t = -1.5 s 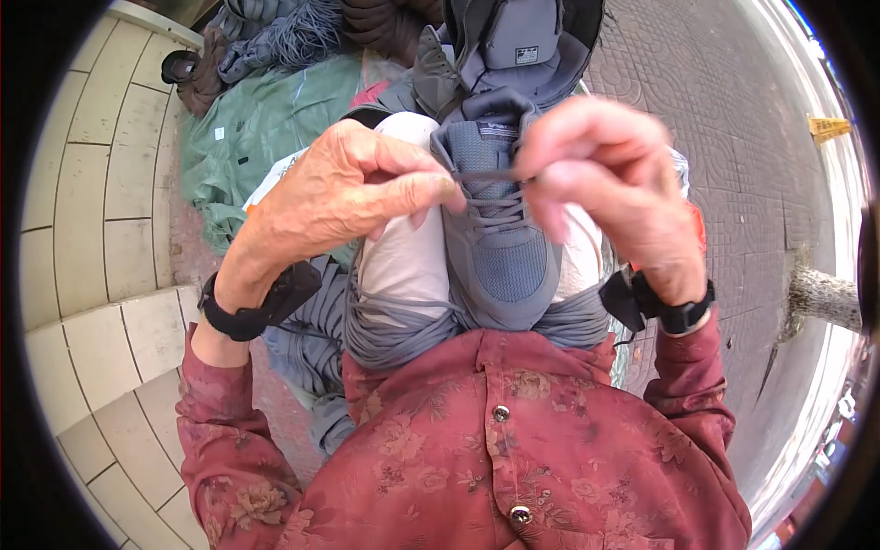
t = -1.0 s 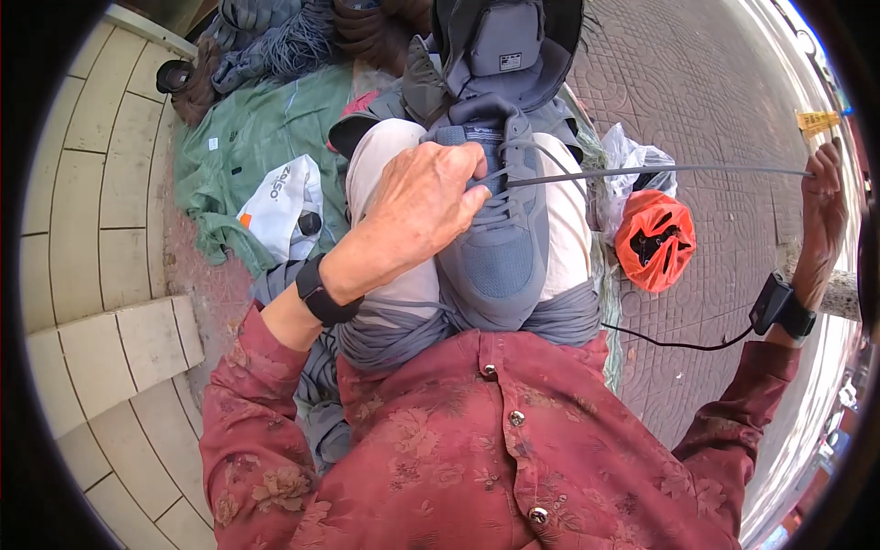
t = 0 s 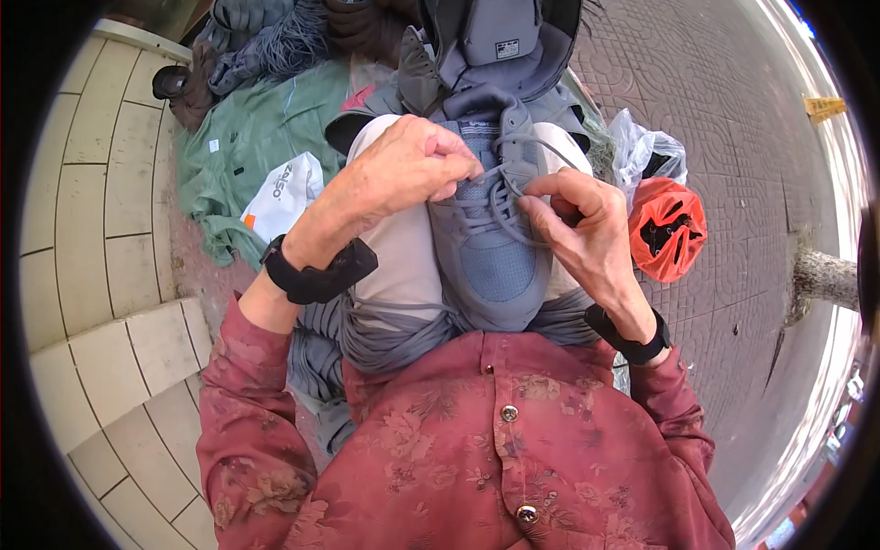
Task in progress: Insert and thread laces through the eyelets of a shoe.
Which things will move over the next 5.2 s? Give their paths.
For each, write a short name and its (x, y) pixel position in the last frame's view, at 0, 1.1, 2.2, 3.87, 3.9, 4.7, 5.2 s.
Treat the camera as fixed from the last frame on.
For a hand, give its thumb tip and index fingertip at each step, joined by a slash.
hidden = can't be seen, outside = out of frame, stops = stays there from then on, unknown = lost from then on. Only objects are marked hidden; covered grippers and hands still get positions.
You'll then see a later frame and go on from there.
gray shoe upper: (491, 217) (481, 257) (479, 244) (473, 207) (473, 207) (487, 222) (486, 219)
gray shoelace: (499, 190) (262, 70) (281, 184) (477, 227) (478, 228) (477, 232) (475, 205)
left hand: (466, 166)/(469, 174) (516, 219)/(521, 195) (120, 205)/(131, 194) (435, 275)/(436, 267) (429, 257)/(429, 254) (435, 194)/(425, 195) (419, 179)/(421, 164)
right hand: (531, 206)/(535, 198) (329, 50)/(317, 68) (408, 170)/(396, 155) (484, 273)/(484, 259) (489, 255)/(489, 241) (460, 182)/(451, 167) (500, 133)/(494, 128)

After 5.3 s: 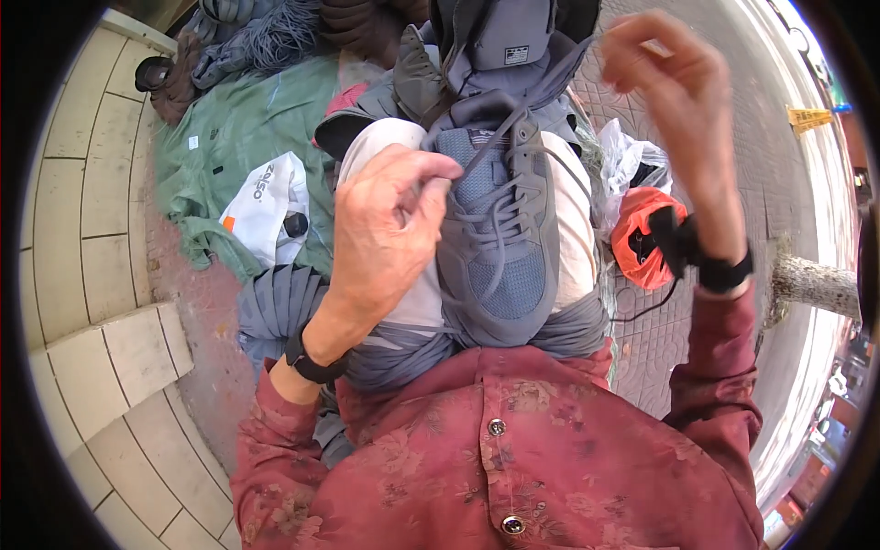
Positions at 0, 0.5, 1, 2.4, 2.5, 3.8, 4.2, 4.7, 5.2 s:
gray shoe upper: (498, 227) (498, 223) (498, 224) (495, 220) (495, 220) (488, 243) (488, 210) (490, 217) (490, 217)
gray shoelace: (495, 203) (480, 185) (512, 185) (490, 201) (487, 201) (492, 95) (495, 212) (514, 251) (477, 205)
left hand: (438, 182)/(446, 170) (431, 140)/(439, 137) (486, 166)/(476, 160) (458, 134)/(464, 152) (458, 136)/(465, 151) (455, 118)/(470, 141) (454, 124)/(463, 142) (484, 213)/(497, 223) (364, 249)/(371, 257)
right hand: (604, 60)/(601, 55) (774, 76)/(758, 51) (752, 47)/(732, 8) (530, 186)/(527, 175) (522, 178)/(530, 172) (456, 204)/(446, 191) outside (481, 183)/(463, 157) (588, 191)/(582, 191)

